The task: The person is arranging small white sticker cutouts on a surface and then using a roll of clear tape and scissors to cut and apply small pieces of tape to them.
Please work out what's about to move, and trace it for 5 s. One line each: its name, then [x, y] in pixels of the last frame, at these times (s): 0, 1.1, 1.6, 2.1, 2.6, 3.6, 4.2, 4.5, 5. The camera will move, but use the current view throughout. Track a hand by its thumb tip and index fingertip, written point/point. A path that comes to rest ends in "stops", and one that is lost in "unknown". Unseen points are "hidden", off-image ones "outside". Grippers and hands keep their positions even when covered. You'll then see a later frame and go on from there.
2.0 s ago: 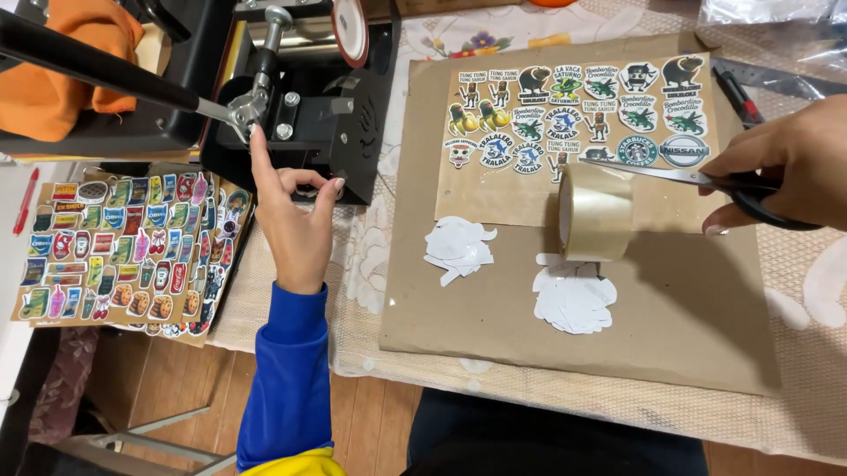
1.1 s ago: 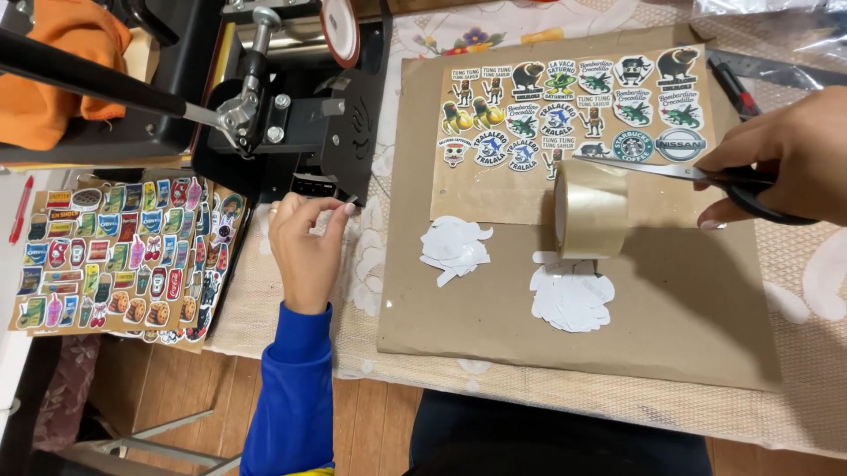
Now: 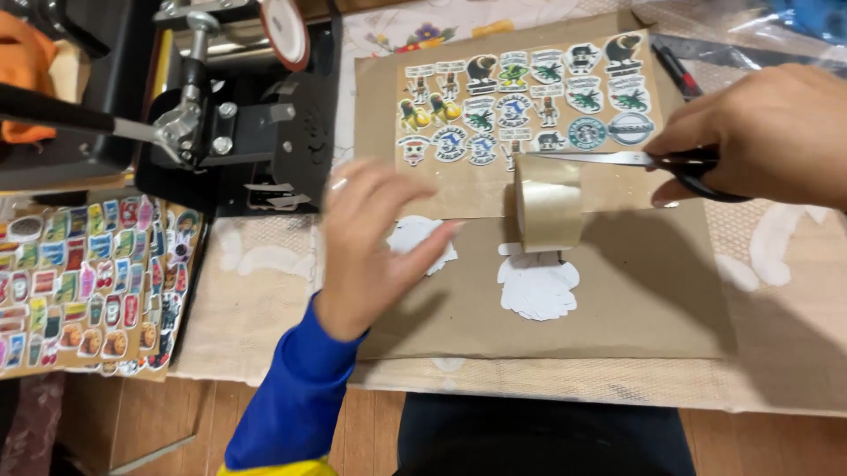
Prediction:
black-handled scissors: [655, 160] [618, 196] [594, 186] [646, 215] [686, 152] [672, 129] [672, 126] stops
roll of clear tape: [549, 202] [552, 201] [554, 193] [543, 202] [547, 183] [550, 174] [545, 178] [545, 176] [546, 167]
small clear tape strip: hidden hidden hidden hidden hidden hidden hidden [331, 145] [279, 142]
left hand: [461, 219]/[433, 196] [556, 152]/[555, 150] [576, 132]/[572, 144] [572, 149]/[563, 155] [572, 124]/[565, 125] [584, 99]/[577, 104] [562, 51]/[554, 67] [333, 145]/[318, 152] [283, 136]/[254, 148]
right hand: [659, 199]/[652, 155] [559, 240]/[602, 207] [537, 212]/[594, 201] [612, 265]/[618, 215] [691, 226]/[684, 159] [675, 192]/[667, 130] [678, 188]/[661, 125] [676, 189]/[657, 131] [672, 187]/[654, 130]

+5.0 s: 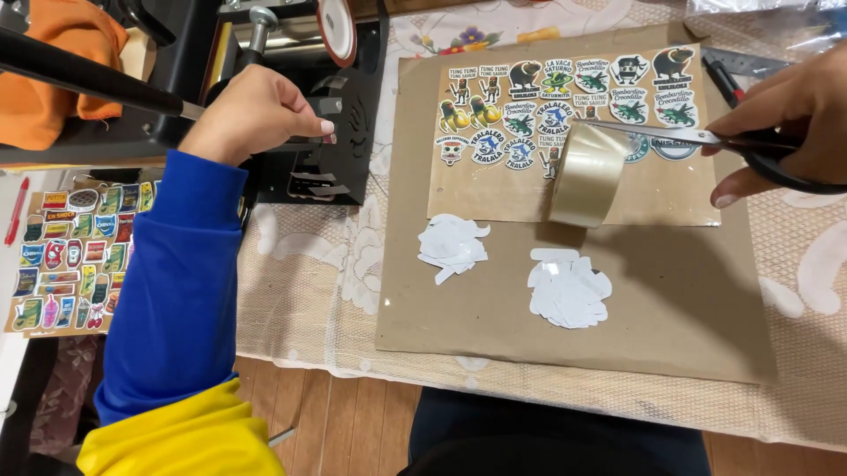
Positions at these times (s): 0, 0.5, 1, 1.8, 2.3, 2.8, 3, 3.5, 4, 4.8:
black-handled scissors: [717, 139] [719, 139] [718, 139] [730, 113] [714, 145] [706, 149] [706, 149] [703, 151] [702, 153] [704, 144]
small clear tape strip: hidden hidden hidden hidden hidden hidden hidden hidden [349, 136] [318, 165]
left hand: [332, 128]/[305, 138] [333, 133]/[311, 132] [356, 97]/[311, 87] [602, 130]/[598, 138] [621, 124]/[615, 129] [629, 126]/[617, 128] [622, 121]/[618, 126] [624, 120]/[620, 126] [355, 134]/[345, 139] [325, 161]/[301, 172]
right hand: [719, 204]/[703, 145] [720, 205]/[705, 146] [720, 204]/[709, 143] [757, 106]/[760, 96] [709, 211]/[722, 148] [699, 211]/[710, 151] [702, 212]/[708, 154] [708, 210]/[706, 146] [705, 207]/[697, 151] [701, 203]/[698, 152]

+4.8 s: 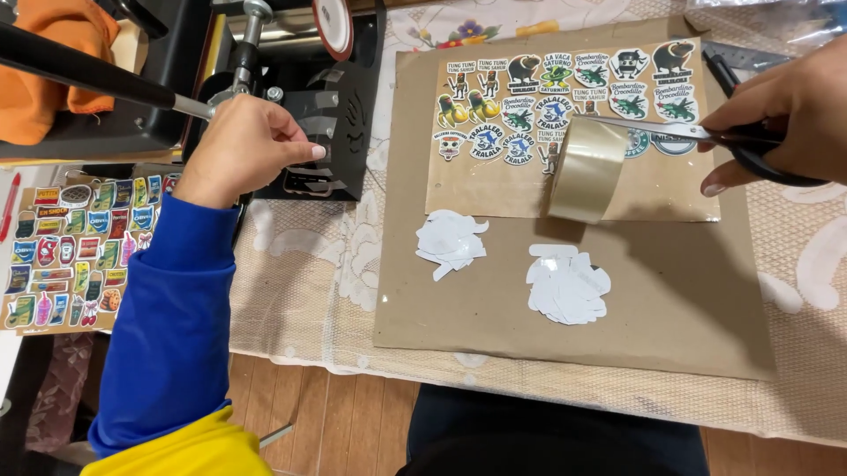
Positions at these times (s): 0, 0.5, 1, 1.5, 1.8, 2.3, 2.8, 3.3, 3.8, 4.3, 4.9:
black-handled scissors: [708, 134] [708, 134] [711, 134] [756, 101] [714, 154] [687, 147] [690, 154] [689, 140] [695, 137] [694, 135] [684, 134]
left hand: [325, 151]/[300, 162] [330, 138]/[269, 129] [625, 143]/[624, 125] [612, 131]/[611, 134] [615, 123]/[613, 126] [615, 123]/[614, 123] [617, 116]/[611, 121] [369, 225]/[360, 232] [356, 194]/[344, 204] [357, 191]/[328, 200] [589, 168]/[586, 99]
right hand: [705, 192]/[702, 141] [706, 193]/[703, 141] [711, 165]/[724, 123] [739, 134]/[773, 84] [706, 217]/[719, 162] [683, 203]/[689, 159] [686, 204]/[718, 169] [680, 191]/[680, 145] [690, 190]/[686, 146] [687, 191]/[689, 142] [689, 157]/[700, 142]

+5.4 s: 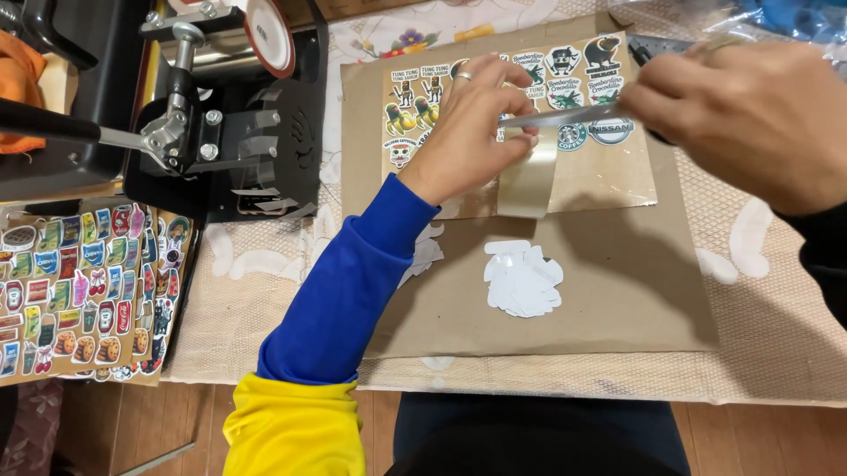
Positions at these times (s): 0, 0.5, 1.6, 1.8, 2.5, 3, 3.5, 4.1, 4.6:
black-handled scissors: [609, 111] [568, 173] [674, 143] [658, 108] [636, 97] [638, 98] [639, 93] [689, 49] [635, 95]
roll of clear tape: [527, 173] [528, 167] [519, 158] [520, 158] [519, 161] [520, 160] [526, 158] stops
left hand: [528, 140]/[528, 138] [543, 114]/[532, 118] [548, 76]/[536, 80] [543, 74]/[536, 81] [546, 67]/[536, 72] [546, 66]/[534, 71] [546, 95]/[546, 12] [537, 79]/[528, 45] [539, 73]/[534, 55]
right hand: [635, 85]/[651, 105] [509, 205]/[566, 184] [660, 218]/[665, 156] [657, 183]/[653, 111] [634, 174]/[636, 116] [644, 170]/[639, 119] [642, 152]/[648, 107] [676, 111]/[699, 41] [626, 162]/[650, 116]

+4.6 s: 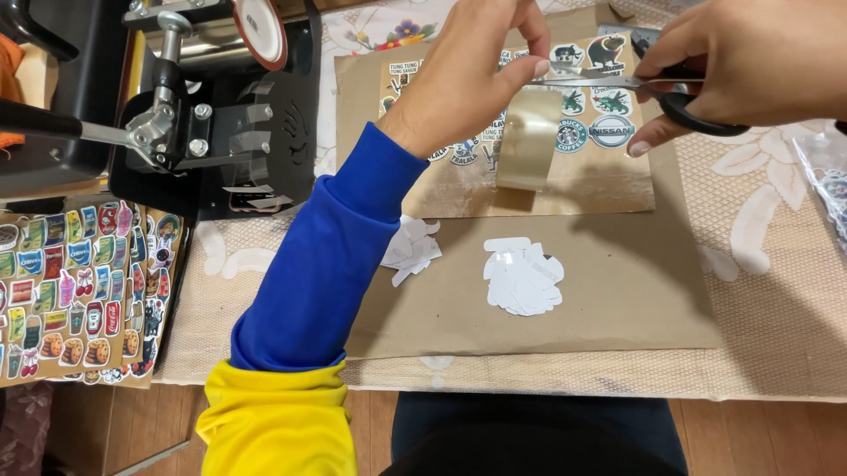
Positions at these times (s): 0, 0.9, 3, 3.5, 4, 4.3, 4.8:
black-handled scissors: [641, 83] [636, 86] hidden hidden [646, 75] [635, 77] [611, 77]
left hand: [544, 59]/[539, 39] [541, 54]/[536, 46] [145, 216]/[134, 226] [138, 206]/[129, 225] [182, 206]/[127, 246] [492, 161]/[477, 111] [530, 94]/[522, 97]

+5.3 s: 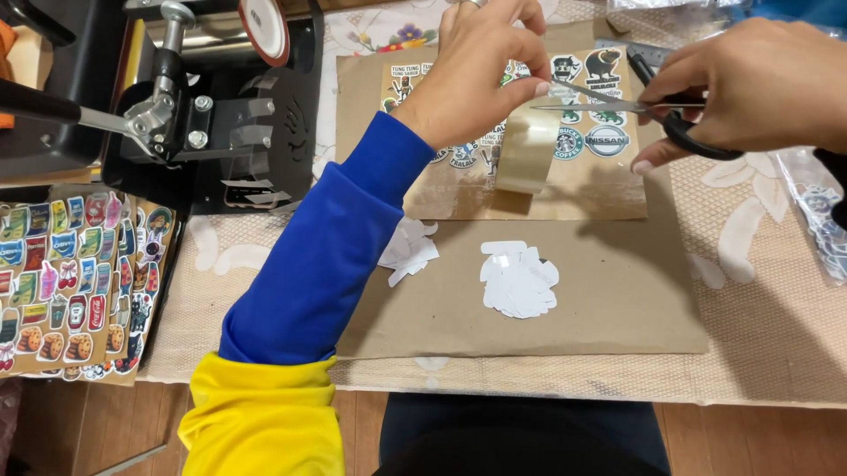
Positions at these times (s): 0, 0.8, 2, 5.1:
black-handled scissors: [644, 107] [618, 106] hidden [693, 95]
roll of clear tape: [527, 151] [526, 153] [551, 154] hidden
left hand: [552, 81]/[543, 88] [552, 85]/[541, 90] [563, 111]/[566, 5] unknown
right hand: [637, 171]/[649, 116] [628, 167]/[630, 109] unknown

